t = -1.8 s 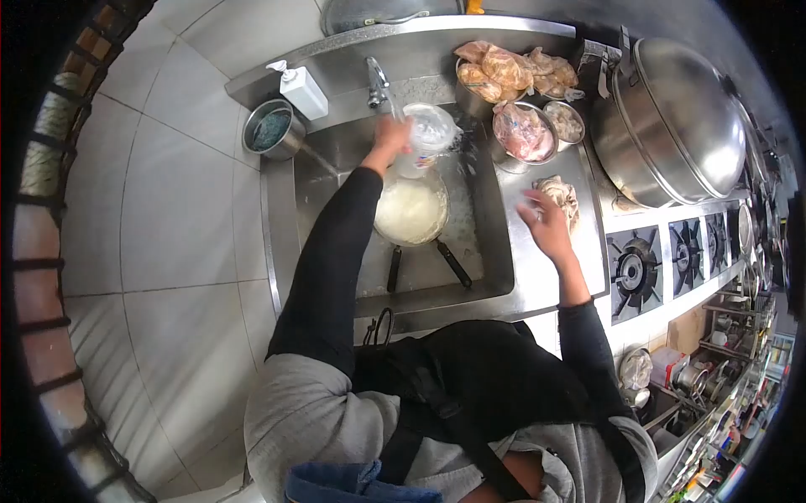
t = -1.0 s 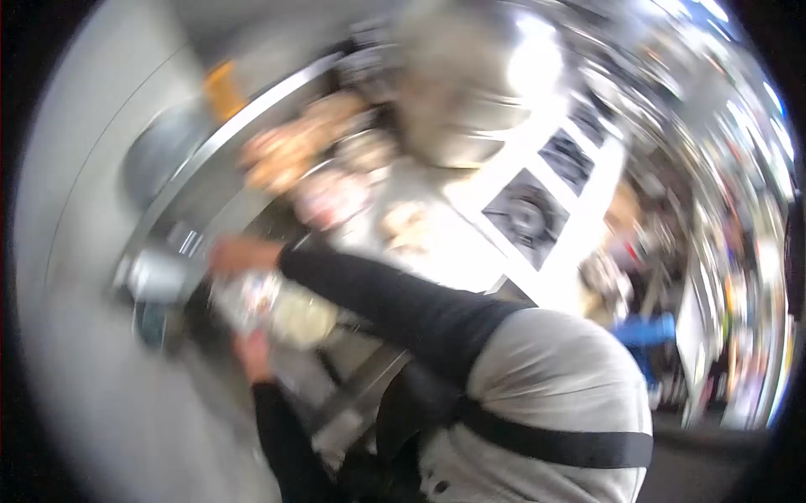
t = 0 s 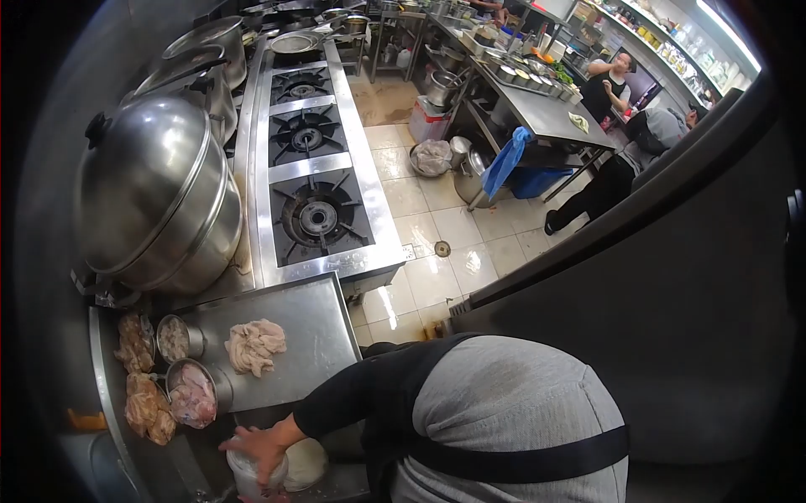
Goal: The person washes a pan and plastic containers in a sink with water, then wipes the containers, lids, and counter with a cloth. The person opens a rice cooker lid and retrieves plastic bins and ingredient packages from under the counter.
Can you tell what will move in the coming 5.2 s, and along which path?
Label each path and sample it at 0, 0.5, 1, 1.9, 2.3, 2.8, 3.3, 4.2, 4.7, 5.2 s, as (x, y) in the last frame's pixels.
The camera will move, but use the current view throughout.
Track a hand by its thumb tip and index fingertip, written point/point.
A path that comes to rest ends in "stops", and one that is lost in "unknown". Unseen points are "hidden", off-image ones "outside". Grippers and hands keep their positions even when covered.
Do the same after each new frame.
clear plastic tub: (257, 472) (246, 461) (252, 502) (238, 493) outside outside outside (341, 495) stops
clear round plastic lid: (249, 458) (272, 385) (275, 374) (275, 374) (275, 374) (275, 374) (275, 374) hidden hidden hidden
frying pan with scorched underside: (302, 463) (302, 463) (302, 463) (302, 463) (302, 463) (302, 463) (275, 476) (279, 478) (265, 476) (257, 484)
left hand: (262, 488)/(242, 484) (233, 465)/(211, 465) outside (223, 488)/(213, 484) outside/(275, 500) outside outside (338, 488)/(347, 489) outside (339, 493)/(348, 499)
right hand: (272, 486)/(225, 450) (301, 410)/(251, 386) (274, 481)/(235, 459) (220, 475)/(218, 473) outside (281, 469)/(278, 461) (318, 471)/(323, 463) outside outside outside

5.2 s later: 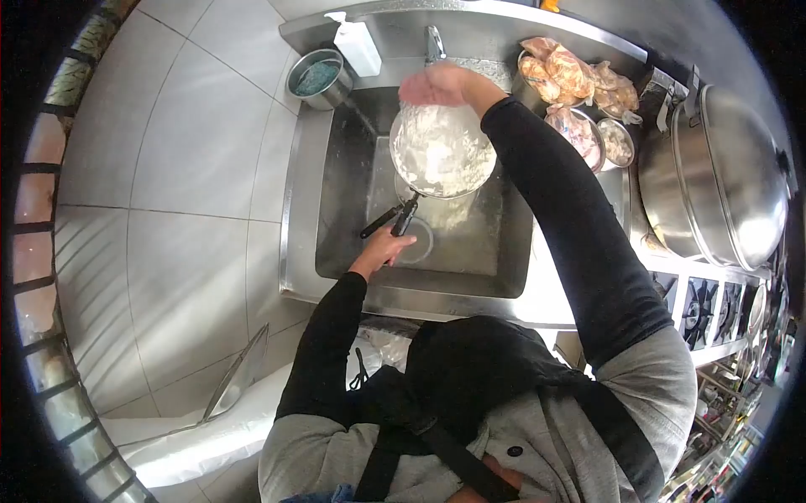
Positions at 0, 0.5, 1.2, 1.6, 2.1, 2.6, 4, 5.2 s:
clear plastic tub: (412, 240) (412, 240) (412, 240) (412, 240) (412, 240) (412, 240) (412, 240) (476, 147)
frying pan with scorched underside: (442, 148) (442, 140) (420, 142) (426, 136) (417, 138) (412, 132) (428, 168) hidden
blue-green sponge: (316, 77) (316, 77) (316, 77) (316, 77) (316, 77) (316, 77) hidden (479, 123)
left hand: (414, 239)/(400, 244) (403, 229)/(387, 231) (390, 233)/(380, 235) (393, 231)/(379, 231) (383, 234)/(367, 235) (381, 233)/(366, 237) (404, 250)/(405, 244) (463, 120)/(460, 132)
right hand: (409, 88)/(401, 94) (425, 108)/(420, 111) (424, 114)/(416, 121) (440, 113)/(439, 114) (428, 104)/(429, 111) (428, 103)/(420, 105) (424, 95)/(419, 104) (462, 138)/(473, 118)

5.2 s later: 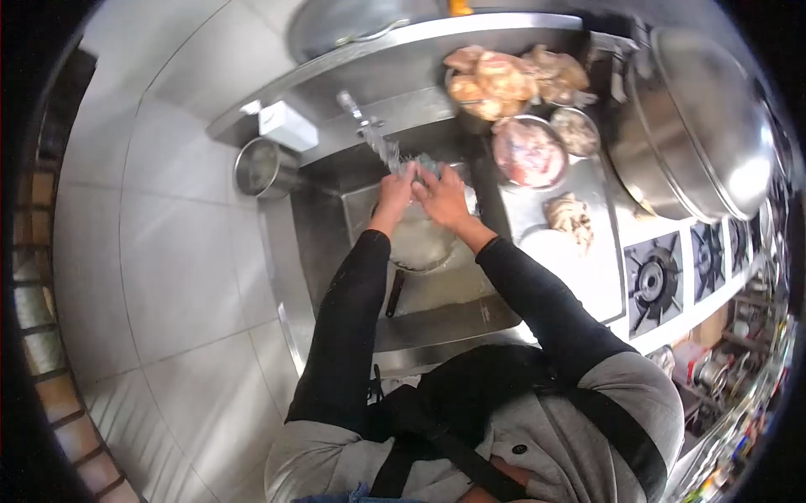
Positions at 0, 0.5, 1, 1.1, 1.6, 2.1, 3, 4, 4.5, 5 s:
clear plastic tub: (435, 191) (398, 213) (376, 252) (366, 242) (388, 210) (420, 192) (371, 198) (389, 208) (387, 238) (390, 199)
blue-green sponge: (428, 167) (434, 167) (356, 215) (401, 184) (411, 186) (463, 182) hidden hidden (418, 205) (387, 202)
left hand: (412, 167)/(415, 178) (367, 205)/(375, 207) (349, 263)/(350, 255) (336, 256)/(337, 249) (400, 236)/(398, 225) (407, 171)/(405, 170) (398, 203)/(387, 188) (368, 220)/(373, 216) (354, 255)/(357, 249) (374, 182)/(373, 175)
right hand: (416, 190)/(421, 165) (397, 207)/(400, 187) (354, 228)/(354, 215) (389, 197)/(388, 203) (402, 199)/(422, 177) (456, 186)/(477, 174) (375, 192)/(369, 182) (384, 223)/(372, 206) (420, 204)/(414, 213) (397, 210)/(393, 196)

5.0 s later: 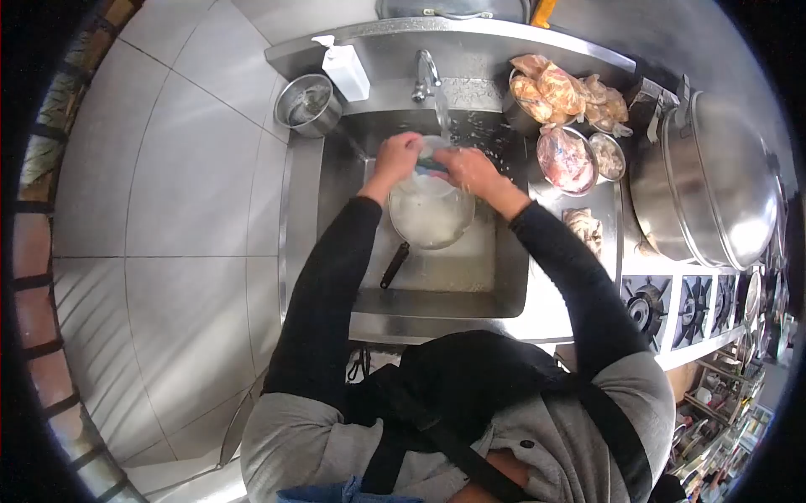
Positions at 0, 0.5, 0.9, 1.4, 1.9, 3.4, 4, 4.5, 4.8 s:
clear plastic tub: (428, 166) (427, 186) (399, 194) (421, 189) (460, 162) (395, 173) (461, 169) (425, 160) (420, 170)
blue-green sponge: (431, 163) (451, 147) (419, 165) (426, 137) hidden hidden (472, 232) (458, 160) (420, 128)
left hand: (419, 145)/(419, 139) (403, 174)/(407, 176) (376, 208)/(373, 188) (390, 178)/(393, 159) (458, 139)/(454, 140) (418, 190)/(418, 172) (465, 153)/(459, 143) (428, 188)/(430, 174) (408, 178)/(394, 169)
right hand: (438, 174)/(437, 161) (463, 153)/(451, 136) (421, 169)/(424, 156) (427, 143)/(426, 140) (459, 175)/(450, 164) (398, 150)/(398, 135) (472, 210)/(466, 219) (446, 152)/(460, 138) (419, 140)/(416, 122)

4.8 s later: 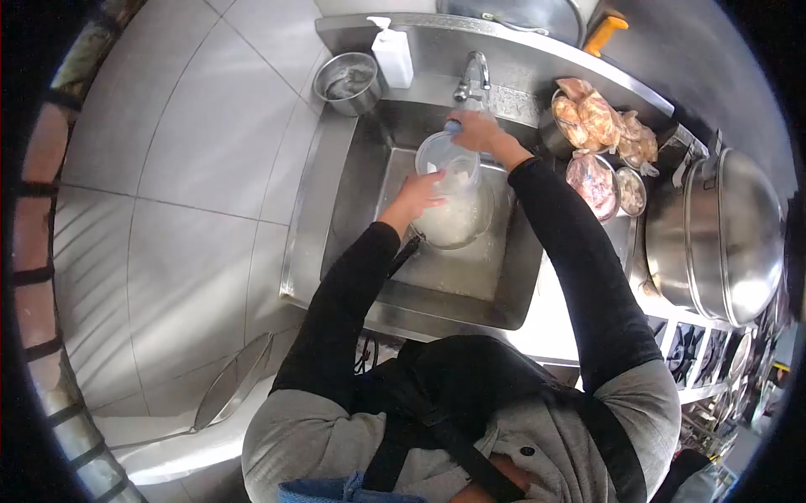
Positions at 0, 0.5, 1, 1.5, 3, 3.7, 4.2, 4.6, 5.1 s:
clear plastic tub: (448, 169) (489, 169) (428, 182) (410, 185) (378, 186) (539, 281) (612, 320) (606, 302) (606, 302)
clear round plastic lid: (573, 274) (573, 274) (573, 274) (573, 274) (572, 285) (624, 296) (675, 292) (498, 155) (467, 146)
blue-green sponge: (453, 127) (451, 132) (447, 138) (460, 165) (348, 80) stops
left hand: (436, 174)/(423, 162) (472, 163)/(478, 140) (396, 194)/(399, 191) (377, 208)/(378, 204) (381, 204)/(383, 203) (529, 269)/(534, 257) (593, 345)/(604, 317) (489, 137)/(490, 135) (448, 125)/(458, 133)
right hand: (455, 139)/(455, 121) (462, 177)/(458, 165) (454, 156)/(439, 130) (452, 162)/(461, 159) (576, 293)/(591, 292) (623, 299)/(632, 297) (674, 299)/(684, 299) (514, 190)/(516, 174) (456, 161)/(449, 148)

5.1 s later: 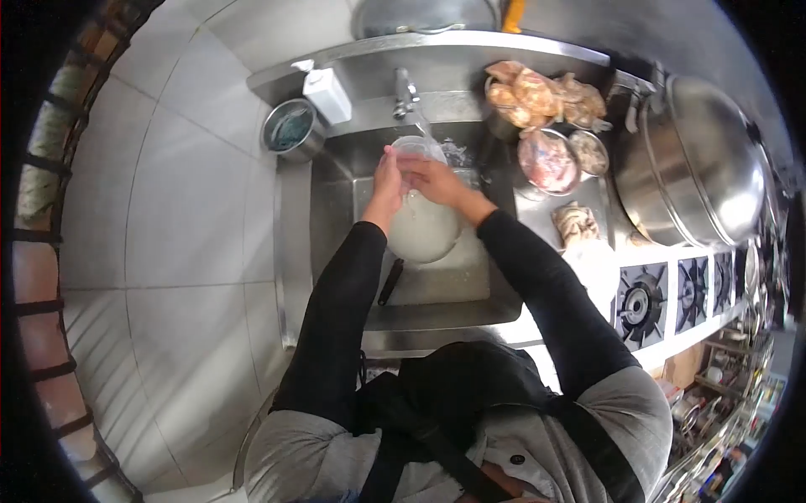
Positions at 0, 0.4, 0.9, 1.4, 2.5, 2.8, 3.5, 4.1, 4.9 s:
clear plastic tub: (592, 267) (592, 267) (592, 267) hidden (470, 190) (429, 202) (429, 167) (438, 180) (450, 194)
clear round plastic lid: (416, 160) (418, 168) (436, 161) hidden (377, 255) stops
beige cloth: (576, 224) (576, 224) (576, 224) (576, 224) (576, 224) (576, 224) (576, 224) (576, 224) (507, 245)
left hand: (392, 145)/(405, 150) (394, 160)/(405, 161) (434, 140)/(442, 143) (375, 159)/(390, 171) (439, 216)/(447, 180) (409, 203)/(401, 193) (420, 206)/(427, 200) (447, 185)/(443, 173) (464, 201)/(450, 188)
right hand: (407, 178)/(398, 168) (443, 167)/(447, 154) (440, 167)/(440, 147) (399, 151)/(400, 142) (492, 207)/(477, 195) (407, 157)/(396, 155) (407, 179)/(400, 175) (480, 194)/(483, 196) (514, 253)/(512, 244)

